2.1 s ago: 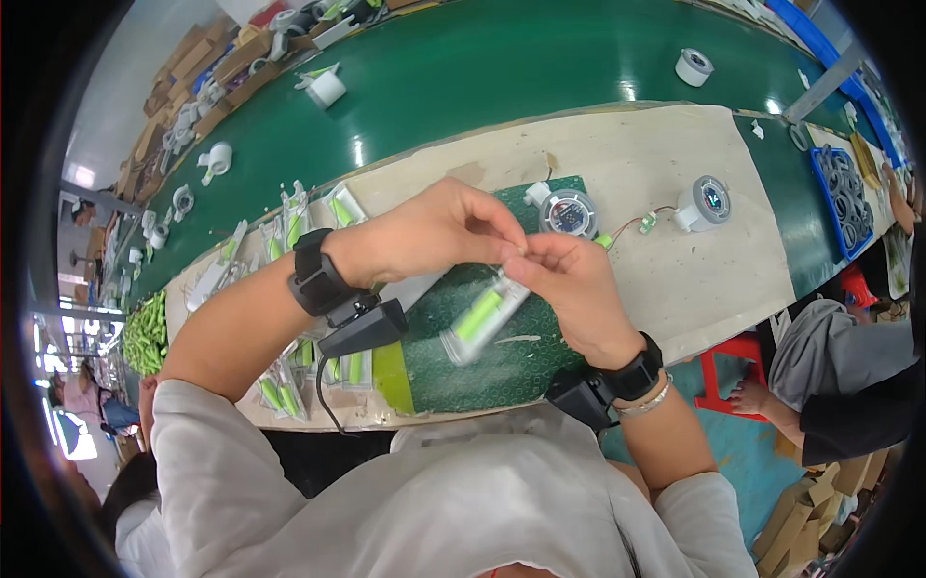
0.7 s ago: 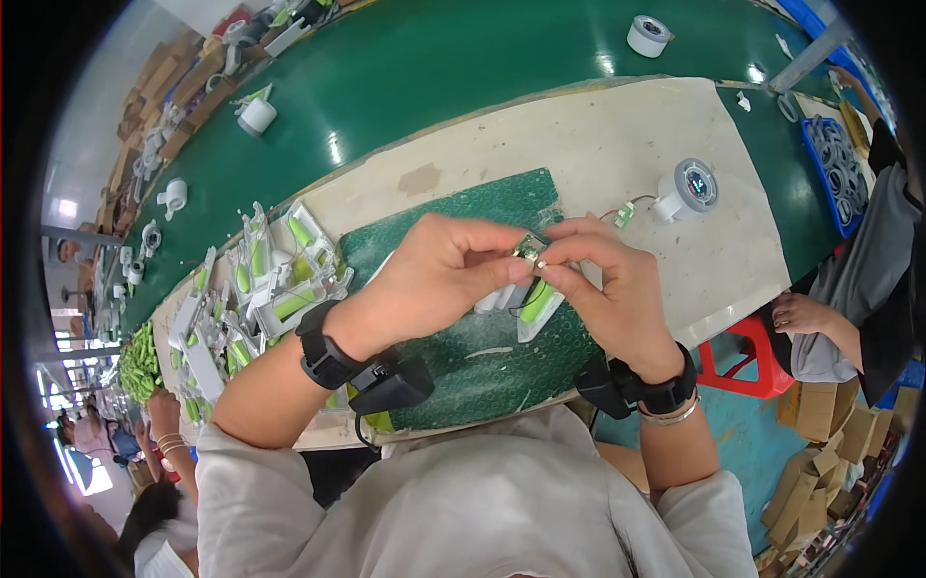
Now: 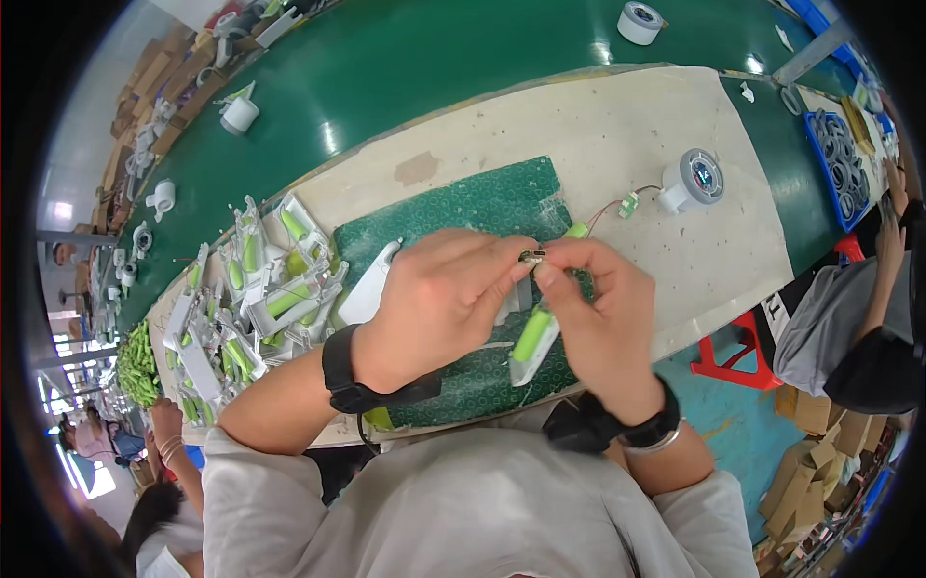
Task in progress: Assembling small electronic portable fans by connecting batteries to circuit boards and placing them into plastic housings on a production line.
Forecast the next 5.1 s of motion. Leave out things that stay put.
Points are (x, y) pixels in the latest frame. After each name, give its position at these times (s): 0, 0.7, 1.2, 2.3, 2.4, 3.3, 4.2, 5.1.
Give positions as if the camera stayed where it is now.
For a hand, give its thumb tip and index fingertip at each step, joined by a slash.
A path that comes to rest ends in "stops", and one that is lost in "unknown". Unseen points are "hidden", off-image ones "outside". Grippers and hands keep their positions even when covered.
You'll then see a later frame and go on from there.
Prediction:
white fan head with circuit board: (514, 299) (480, 313) (467, 330) (525, 317) (529, 333) (403, 496) (280, 84) (295, 63)
white handle shell with green battery: (534, 341) (532, 276) (483, 259) (415, 228) (402, 269) (306, 407) (312, 63) (321, 49)
white handle shell with green battery: (369, 285) (369, 285) (369, 285) (369, 285) (369, 285) (369, 285) (386, 279) (521, 197)
left hand: (517, 269)/(530, 246) (493, 288)/(517, 245) (353, 275)/(373, 212) (318, 289)/(335, 226) (300, 307)/(320, 238) (250, 300)/(276, 334) (298, 45)/(290, 34) (497, 257)/(497, 169)
right hand: (539, 278)/(541, 268) (598, 236)/(614, 206) (501, 344)/(471, 288) (510, 371)/(578, 240) (517, 376)/(572, 276) (449, 576)/outside (448, 278)/(407, 255) (573, 209)/(572, 186)

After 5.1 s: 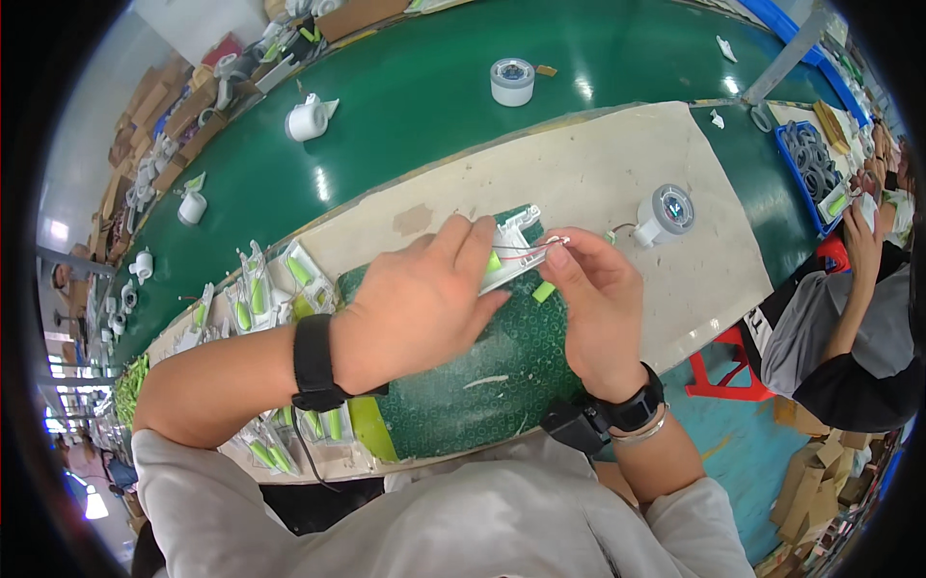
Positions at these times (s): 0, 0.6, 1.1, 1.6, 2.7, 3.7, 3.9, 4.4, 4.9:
white fan head with circuit board: (512, 81) (512, 81) (496, 158) (476, 262) (482, 346) (462, 341) (445, 346) (474, 349) (422, 480)
white handle shell with green battery: (506, 249) (534, 222) (543, 258) (548, 276) (542, 331) (468, 272) (459, 278) (417, 275) (329, 398)
left hand: (489, 299)/(486, 222) (533, 257)/(514, 213) (532, 78)/(524, 73) (504, 218)/(508, 217) (481, 324)/(490, 301) (435, 330)/(443, 285) (374, 342)/(382, 277) (354, 326)/(356, 281) (256, 491)/(238, 433)
right hand: (552, 254)/(551, 233) (559, 220)/(551, 206) (542, 247)/(539, 236) (538, 258)/(534, 246) (509, 331)/(505, 327) (540, 341)/(554, 301) (471, 373)/(466, 307) (470, 392)/(520, 303) (492, 557)/outside

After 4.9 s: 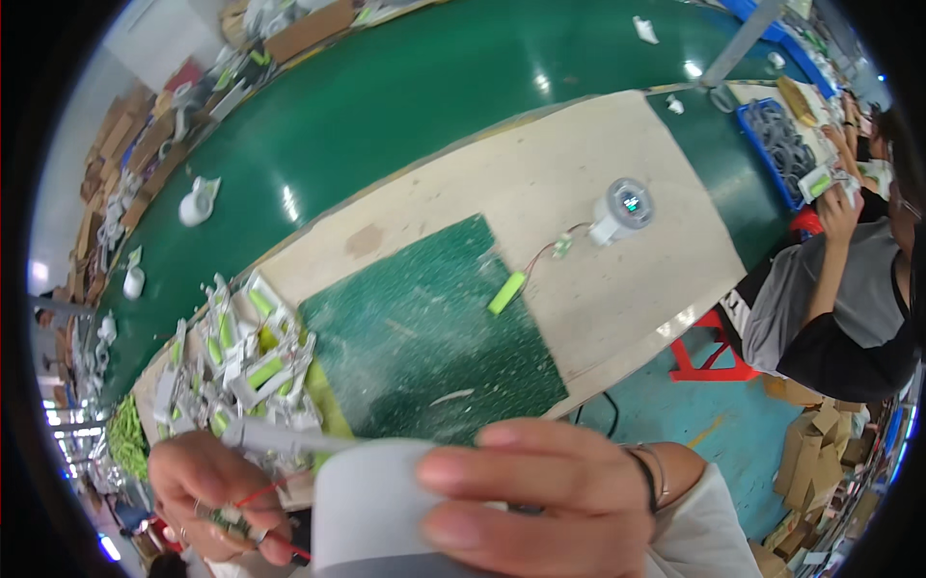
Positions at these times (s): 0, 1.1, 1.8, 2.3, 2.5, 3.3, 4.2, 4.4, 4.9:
white fan head with circuit board: (383, 513) (306, 162) (232, 178) stops
white handle shell with green battery: (289, 436) (301, 108) (258, 184) stops
white fan head with bare green battery: (624, 208) (624, 208) (623, 203) (599, 225) (600, 225) (616, 235) (575, 227) (582, 228) (541, 237)
left hand: (229, 536)/(206, 481) (262, 116)/(265, 106) (367, 552)/(371, 495) (431, 455)/(430, 425) (429, 452)/(425, 422) (467, 438)/(463, 412) (457, 488)/(447, 449) (461, 485)/(452, 447) (464, 468)/(454, 435)
right hand: outside (363, 283)/(371, 232) (610, 221)/(639, 181) (589, 249)/(614, 198) (588, 252)/(614, 196) (608, 260)/(631, 210) (568, 252)/(599, 212) (570, 255)/(605, 214) (538, 268)/(558, 223)

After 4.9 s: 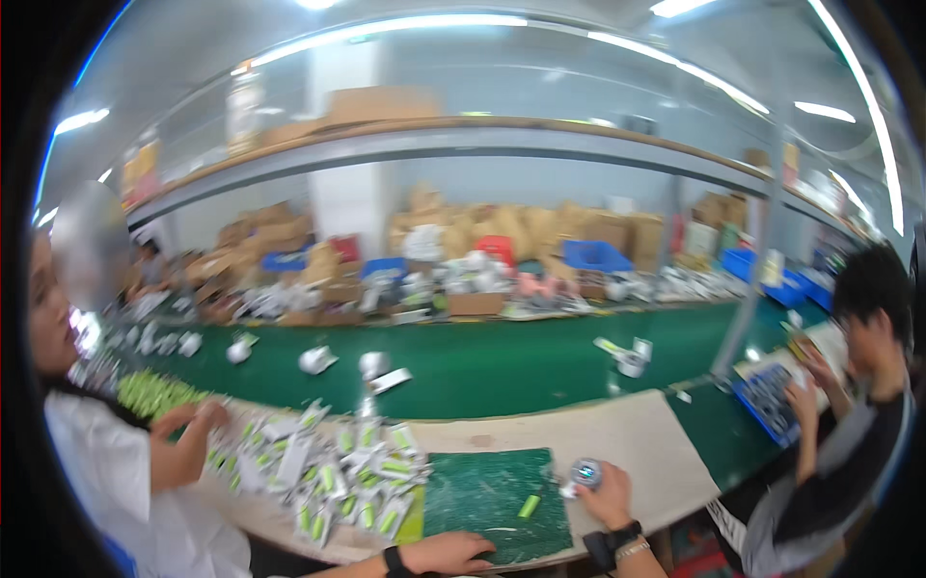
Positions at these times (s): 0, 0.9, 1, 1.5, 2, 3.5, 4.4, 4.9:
white fan head with bare green battery: (586, 474) (588, 475) (594, 471) (577, 477) (590, 470) (567, 465) (513, 464) (521, 457)
left hand: (493, 569)/(494, 553) (496, 569)/(496, 557) (494, 568)/(494, 557) (497, 563)/(498, 552) (499, 560)/(496, 557) (483, 554)/(486, 547) (485, 505)/(495, 489) (496, 541)/(502, 538)
right hand: (579, 491)/(598, 467) (597, 480)/(603, 466) (591, 481)/(597, 465) (585, 486)/(600, 464) (587, 487)/(607, 465) (601, 469)/(565, 470) (520, 521)/(542, 467) (557, 521)/(597, 446)

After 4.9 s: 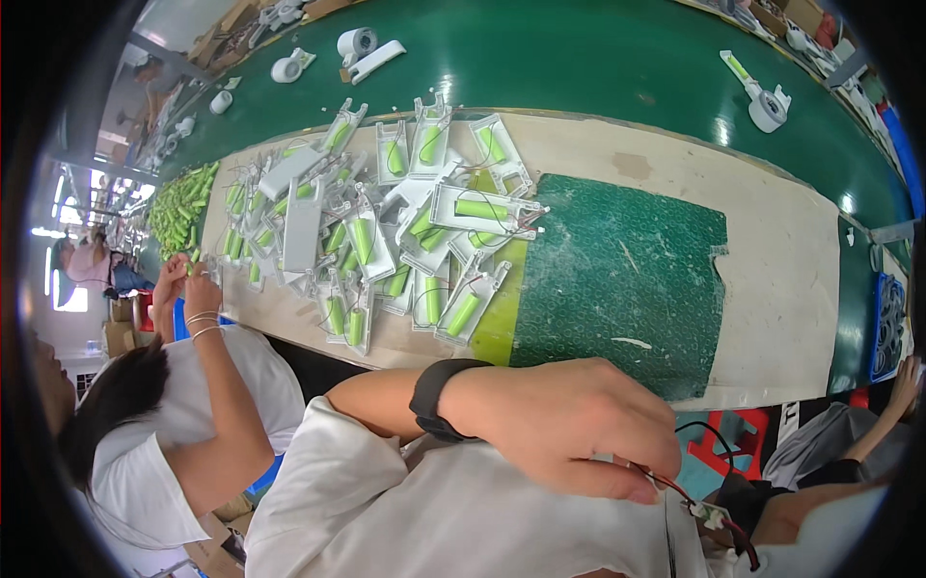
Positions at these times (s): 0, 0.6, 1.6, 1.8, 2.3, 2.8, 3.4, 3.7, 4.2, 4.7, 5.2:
white fan head with bare green battery: (825, 546) (737, 287) (731, 296) (741, 312) (703, 385) (457, 468) (615, 457) (730, 344) (739, 294) (724, 270) (723, 266)
left hand: (642, 500)/(652, 484) (583, 384)/(602, 368) (602, 270)/(615, 284) (611, 286)/(629, 299) (548, 426)/(574, 412) (506, 379)/(528, 372) (526, 401)/(547, 376) (570, 400)/(589, 370) (600, 315)/(628, 329) (613, 293)/(642, 308) (610, 293)/(641, 308)
right hand: (747, 503)/(875, 423) (758, 318)/(757, 255) (702, 326)/(761, 273) (704, 349)/(777, 281) (688, 410)/(810, 346) outside (759, 516)/(807, 531) (689, 394)/(807, 294) (695, 338)/(776, 263) (703, 299)/(760, 239) (701, 293)/(759, 237)

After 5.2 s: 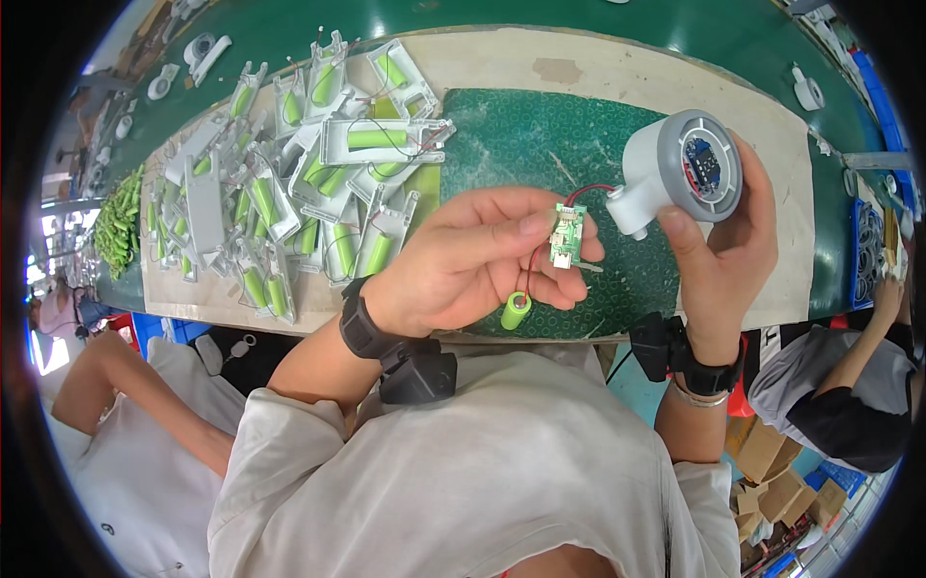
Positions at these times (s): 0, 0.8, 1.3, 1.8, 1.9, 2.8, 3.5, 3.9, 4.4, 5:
white fan head with bare green battery: (681, 168) (650, 178) (653, 184) (672, 192) (673, 188) (668, 202) (663, 187) (663, 206) (666, 219) (675, 283)
left hand: (531, 209)/(580, 225) (533, 208)/(554, 210) (523, 235)/(525, 206) (321, 278)/(318, 233) (203, 254)/(198, 228) (161, 294)/(157, 280) (519, 292)/(521, 249) (562, 250)/(559, 218) (569, 251)/(564, 232) (555, 302)/(557, 280)
right hand: (656, 203)/(725, 137) (631, 207)/(673, 157) (637, 217)/(677, 162) (664, 222)/(692, 168) (665, 215)/(693, 164) (658, 229)/(695, 181) (647, 216)/(687, 167) (641, 236)/(686, 183) (640, 252)/(697, 195) (637, 324)/(725, 247)

